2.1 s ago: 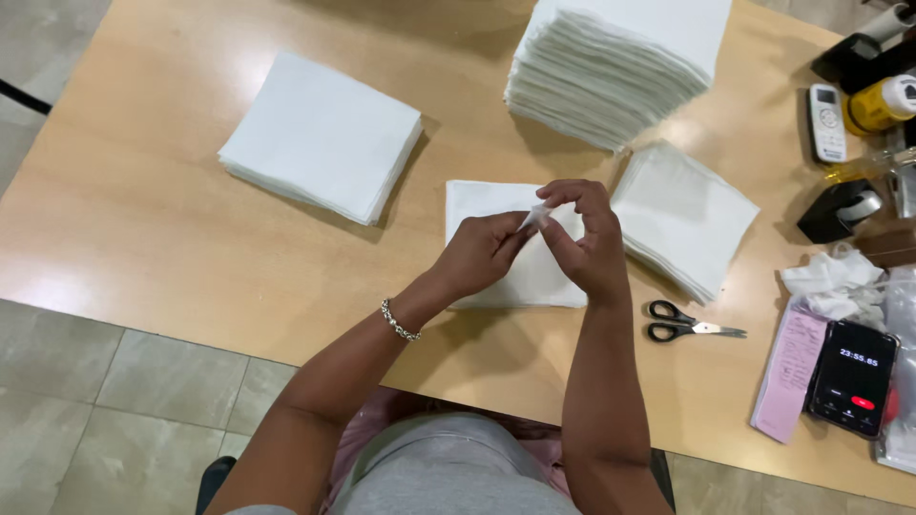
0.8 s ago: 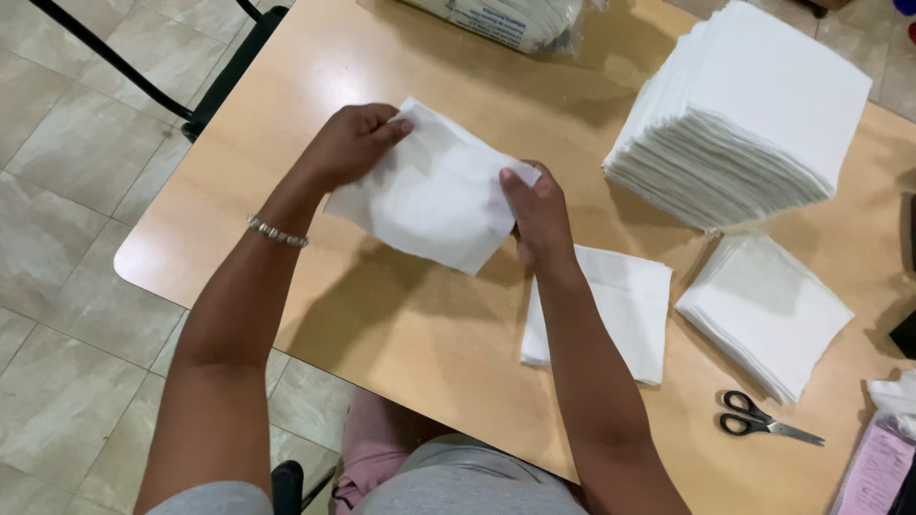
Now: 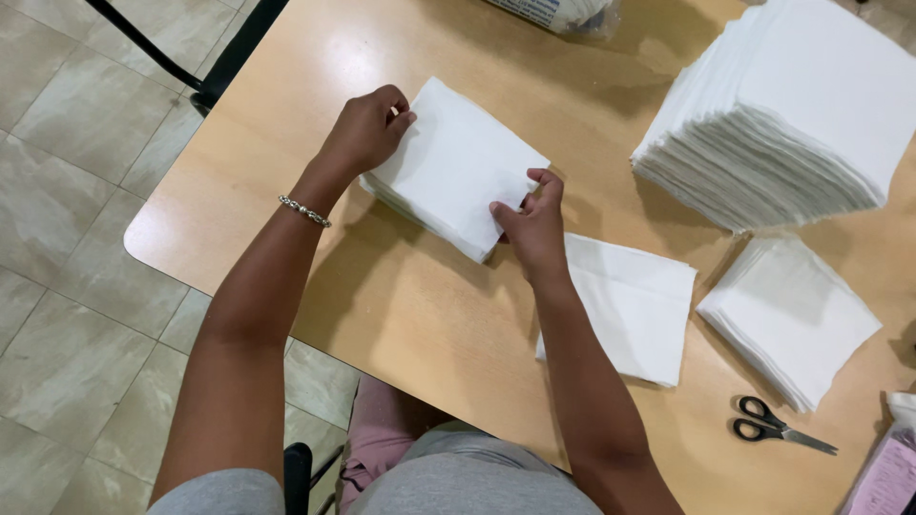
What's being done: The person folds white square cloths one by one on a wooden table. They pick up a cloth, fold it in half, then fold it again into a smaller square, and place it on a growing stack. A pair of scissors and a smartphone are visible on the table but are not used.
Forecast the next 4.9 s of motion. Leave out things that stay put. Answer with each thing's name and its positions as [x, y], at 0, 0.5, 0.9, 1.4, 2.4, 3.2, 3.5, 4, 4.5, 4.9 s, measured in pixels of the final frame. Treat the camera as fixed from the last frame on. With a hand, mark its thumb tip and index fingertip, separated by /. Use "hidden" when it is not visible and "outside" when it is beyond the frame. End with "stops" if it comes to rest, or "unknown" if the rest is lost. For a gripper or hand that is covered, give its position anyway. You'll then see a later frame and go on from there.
white square cloth: [624, 308] [624, 308] [624, 308] [624, 308] [629, 316] [622, 316] [619, 313] [620, 311] [629, 321] [736, 385]
left hand: [409, 115]/[402, 120] [484, 215]/[483, 155] [501, 189]/[493, 135] [549, 203]/[557, 191] [594, 259]/[590, 253] [592, 254]/[586, 254] [586, 250]/[583, 250] [592, 257]/[595, 247] [606, 299]/[633, 275] [704, 338]/[714, 340]
right hand: [495, 204]/[528, 179] [513, 193]/[541, 171] [549, 205]/[563, 187] [590, 253]/[595, 238] [603, 257]/[607, 255] [609, 258]/[608, 261] [614, 266]/[619, 266] [618, 266]/[626, 263] [642, 296]/[642, 281] [780, 404]/[793, 396]

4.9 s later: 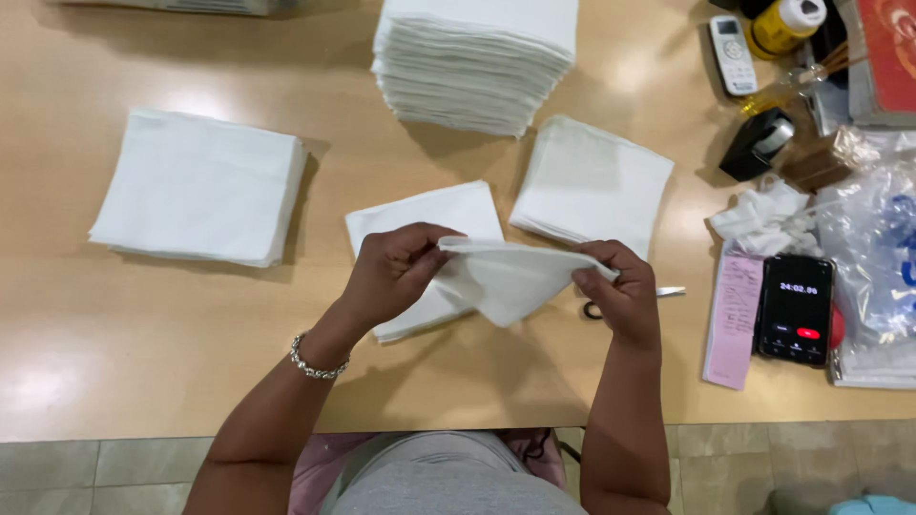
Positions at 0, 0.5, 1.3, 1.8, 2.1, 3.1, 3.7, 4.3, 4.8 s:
white square cloth: [518, 275] [602, 184] [603, 183] [596, 187] stops
white square cloth: [426, 236] [426, 236] [426, 236] [426, 236] [426, 236] [440, 251] [426, 254] [417, 257] [420, 260]
left hand: [448, 248]/[458, 245] [574, 125]/[559, 136] [558, 139]/[550, 141] [602, 153]/[598, 127] [591, 160]/[567, 118] [350, 215]/[357, 203] [361, 219]/[361, 214] [352, 214]/[355, 207] [373, 229]/[369, 191]
right hand: [573, 273]/[582, 260] [674, 162]/[670, 178] [673, 180]/[675, 182] [621, 154]/[634, 138] [649, 158]/[673, 148] [364, 213]/[364, 212] [368, 212]/[371, 212] [384, 202]/[387, 200] [396, 230]/[376, 204]

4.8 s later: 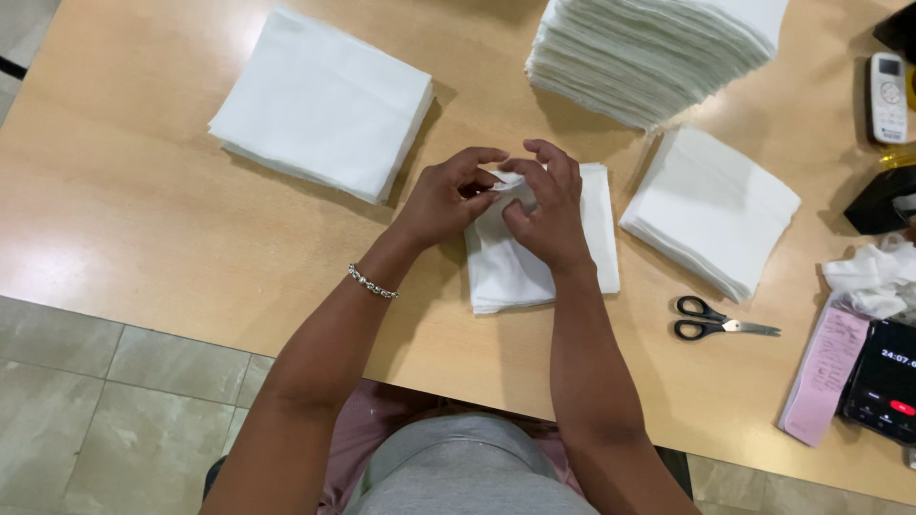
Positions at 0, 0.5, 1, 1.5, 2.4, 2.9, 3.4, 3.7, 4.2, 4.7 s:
white square cloth: [527, 240] [537, 243] [599, 266] [719, 212] [716, 196] [713, 199] stops
left hand: [494, 196]/[503, 155] [520, 227]/[513, 217] [587, 223]/[586, 245] [724, 126]/[718, 144] [700, 154]/[684, 146] [686, 162]/[676, 147] [736, 198]/[762, 149] [699, 215]/[702, 161] [456, 163]/[457, 157] [463, 181]/[465, 172]
right hand: [515, 203]/[506, 170] [565, 217]/[564, 201] [697, 276]/[703, 269] [856, 215]/[805, 207] [788, 209]/[782, 213] [789, 214]/[787, 216] [760, 189]/[802, 174] [762, 194]/[808, 201] [503, 187]/[503, 178] [486, 181]/[492, 175]

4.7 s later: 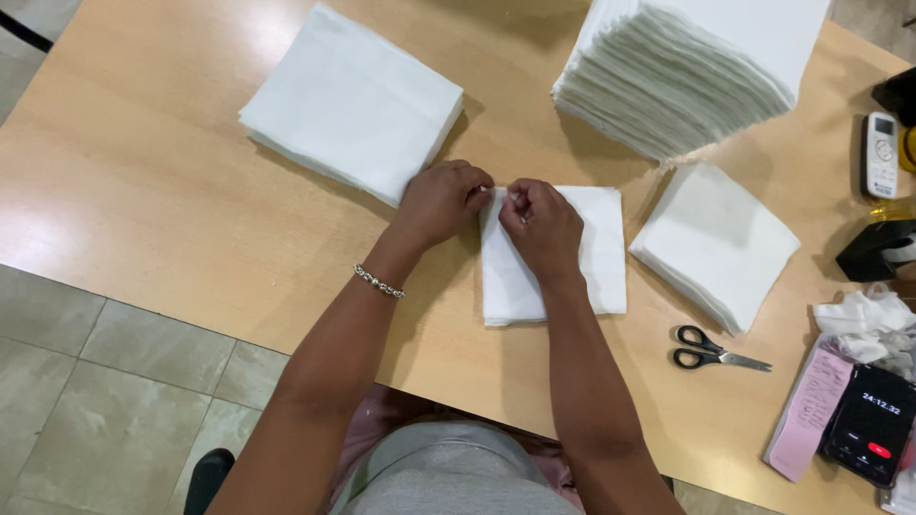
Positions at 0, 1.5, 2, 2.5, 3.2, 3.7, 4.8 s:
white square cloth: [551, 255] [549, 256] [549, 254] [545, 253] [560, 260] [365, 147] [361, 96]
left hand: [486, 197]/[488, 188] [516, 200]/[512, 202] [510, 193]/[511, 189] [525, 217]/[535, 199] [495, 228]/[508, 223] [299, 70]/[293, 87] [299, 44]/[285, 27]
right hand: [508, 200]/[515, 195] [523, 206]/[527, 204] [544, 203]/[547, 199] [541, 222]/[538, 191] [625, 271]/[632, 259] [455, 132]/[450, 130] [406, 119]/[453, 104]

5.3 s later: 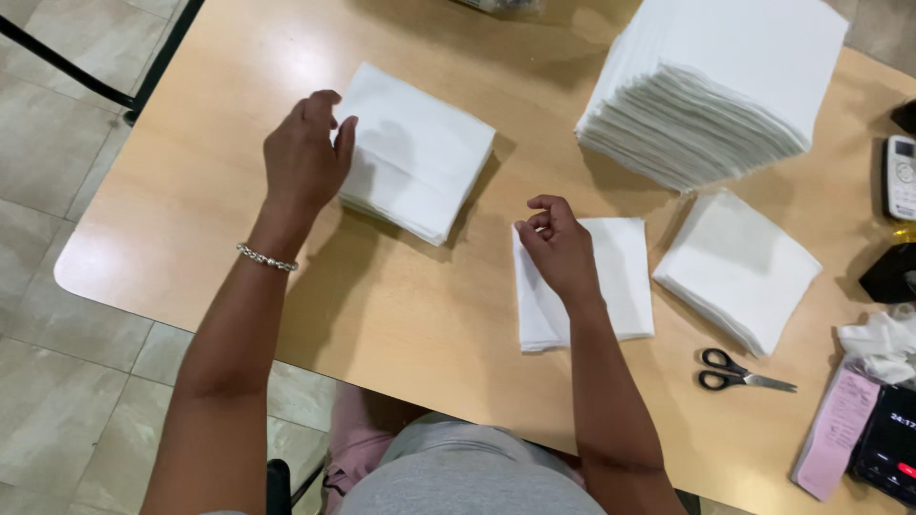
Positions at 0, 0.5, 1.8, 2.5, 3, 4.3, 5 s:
white square cloth: [587, 282] [576, 274] [570, 275] [579, 297] [596, 314] [397, 200] [402, 150]
left hand: [349, 119]/[336, 100] [515, 215]/[520, 205] [543, 229]/[540, 231] [569, 261]/[575, 239] [577, 278]/[588, 278] [336, 120]/[332, 113] [348, 95]/[346, 96]
right hand: [521, 226]/[530, 210] [538, 234]/[544, 231] [573, 228]/[577, 225] [575, 262]/[585, 248] [664, 295]/[670, 291] [480, 181]/[483, 179] [454, 156]/[458, 158]

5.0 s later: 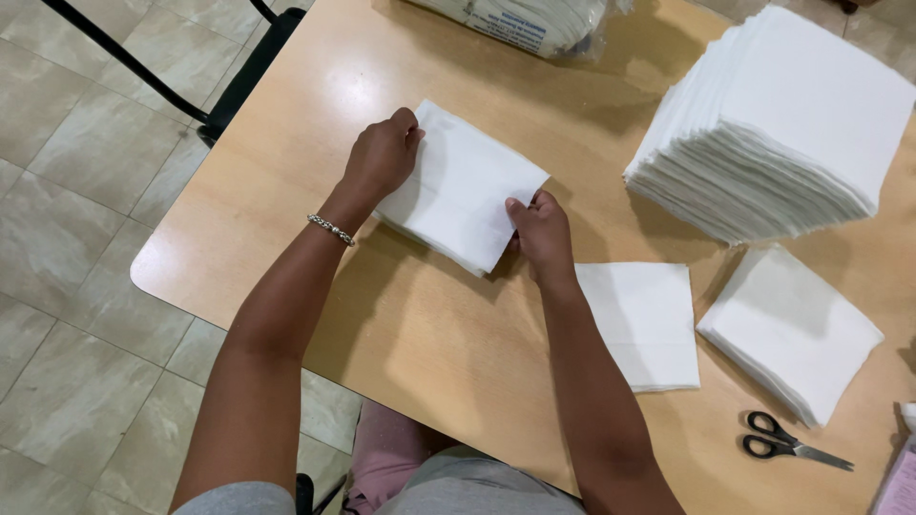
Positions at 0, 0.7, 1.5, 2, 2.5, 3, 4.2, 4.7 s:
white square cloth: [634, 326] [634, 326] [614, 318] [609, 317] [605, 316] [607, 320] [788, 328] [809, 326]
left hand: [414, 133]/[411, 133] [401, 130]/[383, 134] [563, 248]/[560, 245] [588, 292]/[585, 289] [588, 291]/[586, 288] [587, 277]/[583, 290] [786, 262]/[762, 252] [779, 264]/[765, 262]
right hand: [510, 197]/[512, 199] [493, 273]/[533, 235] [587, 294]/[594, 292] [597, 289]/[600, 289] [619, 288]/[619, 287] [619, 291]/[614, 275] [871, 340]/[856, 347] [883, 348]/[876, 342]

